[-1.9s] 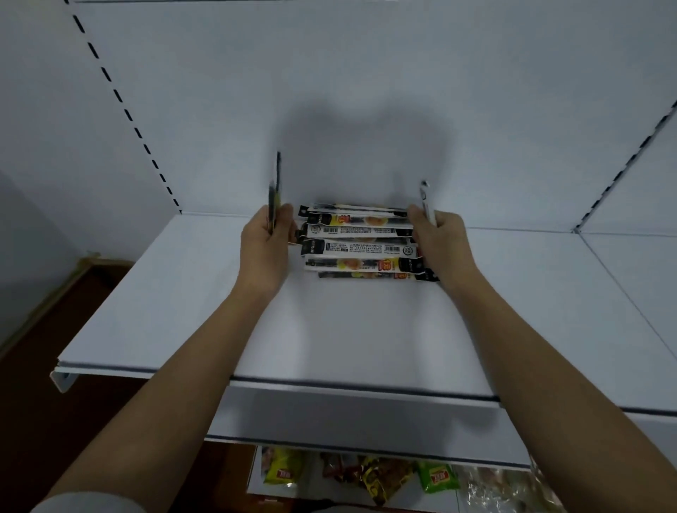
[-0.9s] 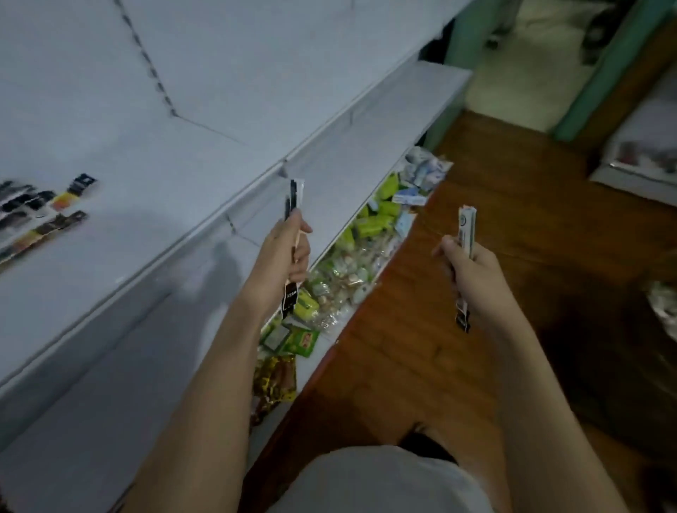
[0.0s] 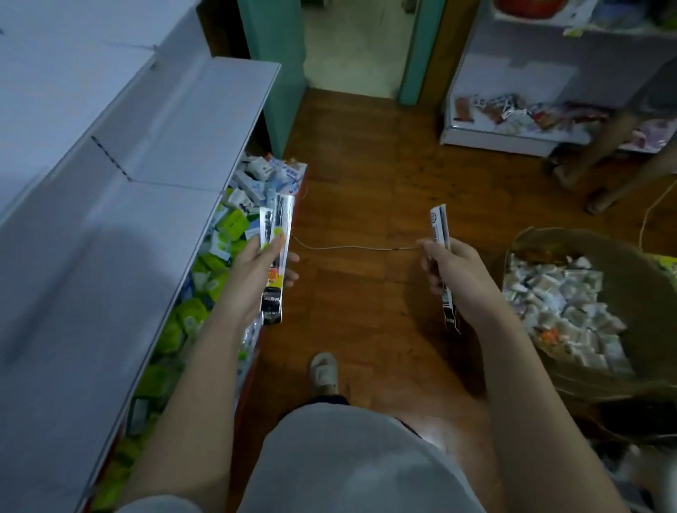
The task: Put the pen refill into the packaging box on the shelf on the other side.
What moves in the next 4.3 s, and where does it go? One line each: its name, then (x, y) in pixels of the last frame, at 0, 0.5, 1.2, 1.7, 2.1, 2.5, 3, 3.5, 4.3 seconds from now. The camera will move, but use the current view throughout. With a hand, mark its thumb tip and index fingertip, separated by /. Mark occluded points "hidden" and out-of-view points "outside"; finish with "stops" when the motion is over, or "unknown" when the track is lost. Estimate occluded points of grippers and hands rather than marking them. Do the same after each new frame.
bunch of packaged pen refills: (275, 259) (312, 134) (320, 55) outside outside outside outside outside outside
slim bunch of packaged pen refills: (444, 267) (439, 135) (402, 48) outside outside outside hidden hidden hidden
left hand: (284, 232)/(287, 232) (315, 123)/(321, 122) (320, 47)/(326, 47) outside outside outside outside outside outside
right hand: (425, 239)/(416, 246) (430, 114)/(419, 120) (390, 37)/(384, 45) outside outside outside outside outside outside

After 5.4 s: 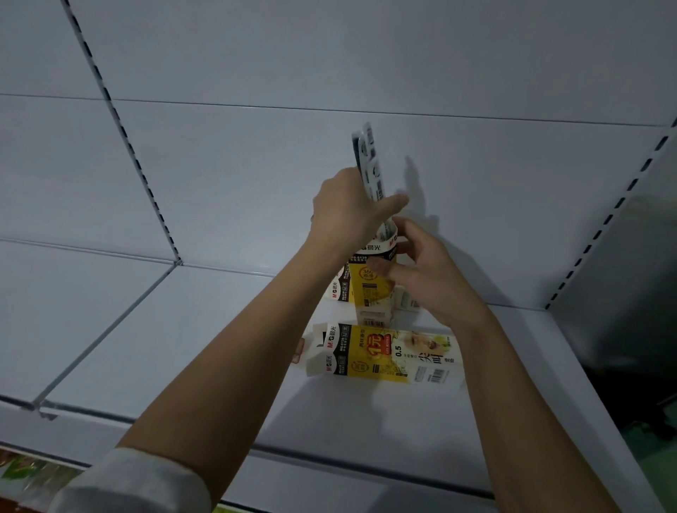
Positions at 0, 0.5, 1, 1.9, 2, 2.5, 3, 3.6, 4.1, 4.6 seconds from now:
bunch of packaged pen refills: (372, 185) (382, 200) (375, 183) (371, 215) hidden hidden hidden hidden hidden hidden
yellow and white refill box: (373, 280) (372, 278) (363, 277) (367, 274) (369, 277) (364, 279) (335, 273) (374, 306) (387, 342) (387, 342)
left hand: (408, 191)/(377, 190) (386, 217)/(376, 211) (407, 167)/(377, 177) (376, 191)/(382, 191) (379, 201)/(387, 202) (352, 215)/(375, 217) (331, 216)/(334, 221) (327, 296)/(338, 295) (226, 384)/(224, 363) outside
right hand: (365, 260)/(371, 227) (365, 251)/(373, 224) (354, 253)/(363, 221) (358, 251)/(364, 222) (362, 251)/(367, 221) (353, 249)/(357, 223) (319, 250)/(322, 218) (348, 316)/(342, 291) (305, 367)/(292, 364) outside

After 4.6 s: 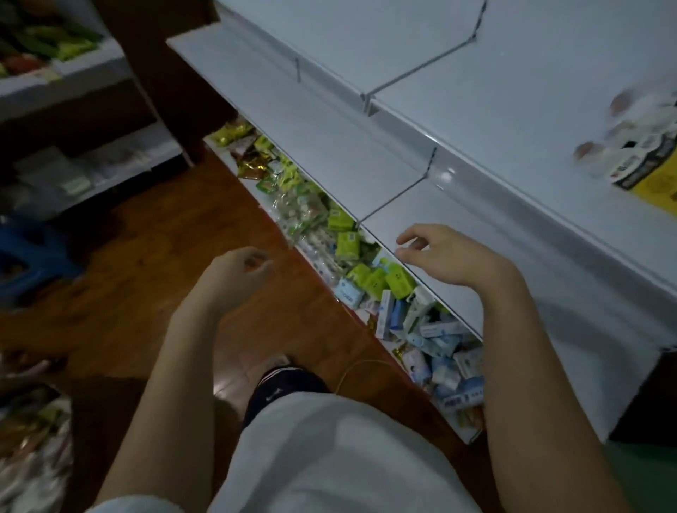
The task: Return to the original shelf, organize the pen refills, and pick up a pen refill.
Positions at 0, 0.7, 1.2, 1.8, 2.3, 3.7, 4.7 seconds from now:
left hand: (275, 260)/(270, 255) (103, 223)/(107, 226) (59, 90)/(62, 93) (55, 44)/(59, 49) outside outside outside
right hand: (394, 246)/(394, 242) (185, 180)/(192, 182) (138, 68)/(147, 72) (106, 19)/(116, 25) outside outside outside

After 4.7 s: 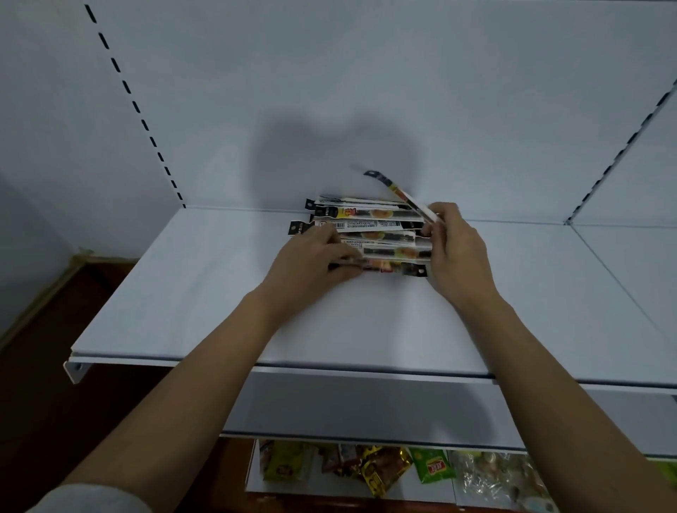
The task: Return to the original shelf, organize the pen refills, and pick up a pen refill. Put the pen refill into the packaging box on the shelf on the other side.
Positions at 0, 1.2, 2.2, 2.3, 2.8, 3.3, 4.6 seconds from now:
bunch of black-topped pen refill packets: (370, 265) (357, 204) (552, 328) (601, 378) outside outside outside
pair of black-topped pen refill packets: (407, 198) (469, 216) outside outside hidden hidden hidden
left hand: (361, 266)/(357, 253) (371, 229)/(369, 239) (562, 352)/(565, 364) (620, 416)/(634, 429) outside outside outside
right hand: (438, 224)/(424, 216) (430, 215)/(439, 245) outside outside unknown

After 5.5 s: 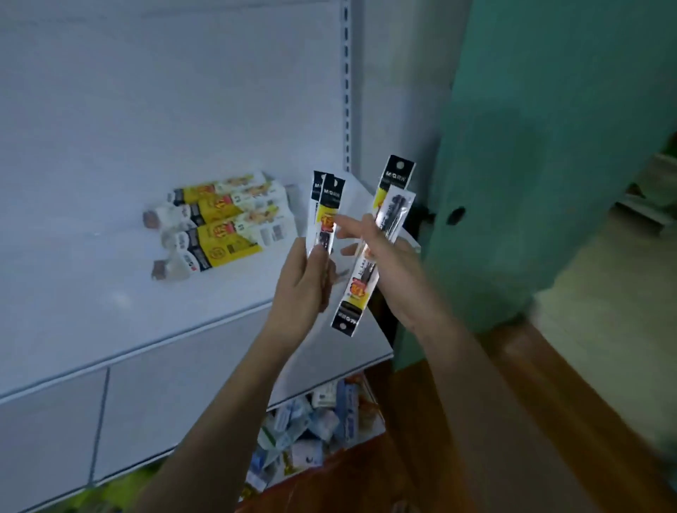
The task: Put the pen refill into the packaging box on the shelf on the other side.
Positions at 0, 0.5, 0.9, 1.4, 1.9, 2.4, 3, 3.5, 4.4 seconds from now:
bunch of black-topped pen refill packets: (323, 227) (257, 234) (169, 210) (87, 250) (80, 245) outside (31, 17) (16, 114) (98, 208)
pair of black-topped pen refill packets: (373, 249) (274, 234) (185, 192) hidden hidden hidden hidden hidden hidden
yellow and white refill box: (220, 206) (220, 206) (220, 206) (220, 206) (221, 206) (161, 170) (166, 176) (200, 197) (234, 208)
left hand: (320, 242)/(325, 266) (262, 230)/(273, 228) (203, 245)/(198, 247) (108, 243)/(101, 229) (107, 223)/(100, 246) outside outside/(73, 36) (61, 97)/(44, 126) (125, 195)/(128, 205)
right hand: (361, 208)/(328, 216) (249, 209)/(228, 239) (130, 194)/(135, 188) (23, 202)/(34, 172) (192, 227)/(180, 201) (156, 166)/(149, 128) (158, 174)/(157, 138) (185, 216)/(159, 187) (185, 205)/(173, 181)

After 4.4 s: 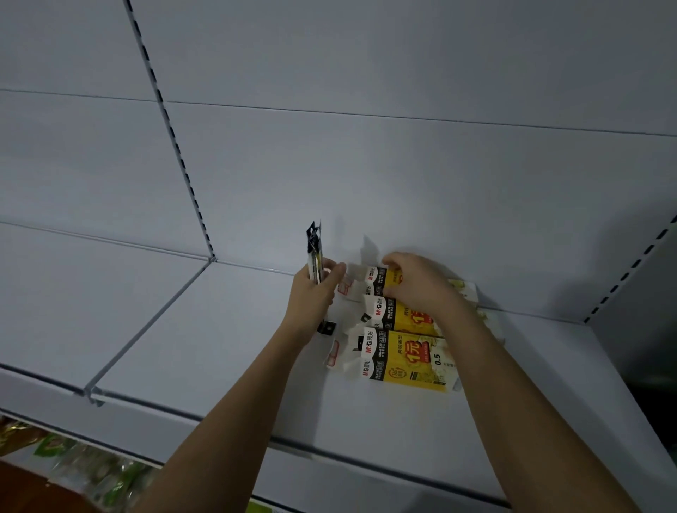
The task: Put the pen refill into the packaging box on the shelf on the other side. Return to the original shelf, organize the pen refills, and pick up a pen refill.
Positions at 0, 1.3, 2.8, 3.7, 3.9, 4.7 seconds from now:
bunch of black-topped pen refill packets: (316, 270) (387, 165) hidden hidden hidden hidden
yellow and white refill box: (415, 285) (408, 267) (457, 311) hidden hidden hidden
left hand: (341, 266)/(340, 277) (428, 180)/(405, 189) (308, 359)/(301, 345) outside outside outside
right hand: (382, 289)/(382, 259) (414, 273)/(415, 230) (352, 328)/(341, 330) outside outside outside

